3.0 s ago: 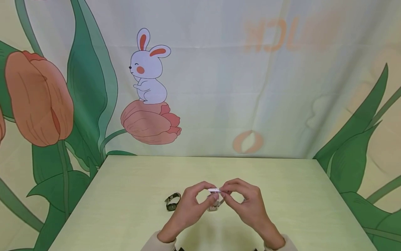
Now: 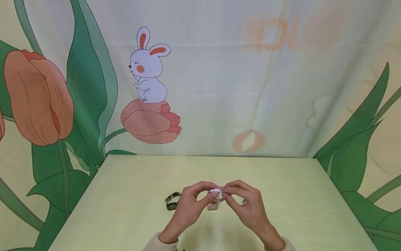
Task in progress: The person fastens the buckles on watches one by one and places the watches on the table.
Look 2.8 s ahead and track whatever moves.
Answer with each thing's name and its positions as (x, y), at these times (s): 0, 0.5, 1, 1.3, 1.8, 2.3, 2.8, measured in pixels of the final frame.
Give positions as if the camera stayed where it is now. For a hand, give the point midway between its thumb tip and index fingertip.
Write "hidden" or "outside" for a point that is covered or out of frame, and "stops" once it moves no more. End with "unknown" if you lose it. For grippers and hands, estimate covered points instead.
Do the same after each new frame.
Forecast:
white-strap watch: (216, 195) (219, 192) (229, 192) (235, 188) (224, 176) (215, 175) (213, 178)
left hand: (212, 183) (210, 179) (219, 180) (224, 176) (214, 166) (205, 166) (204, 169)
right hand: (215, 184) (218, 182) (227, 180) (231, 177) (221, 166) (212, 164) (211, 168)

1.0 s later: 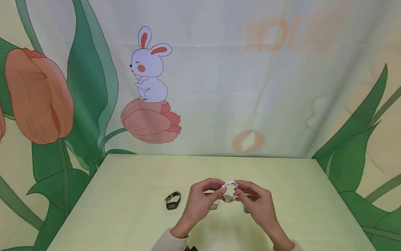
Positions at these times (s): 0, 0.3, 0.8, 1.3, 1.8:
white-strap watch: (229, 192) (235, 187) (223, 176) (215, 174) (213, 178)
left hand: (219, 180) (224, 175) (214, 166) (205, 165) (204, 169)
right hand: (227, 180) (231, 176) (221, 166) (212, 164) (211, 168)

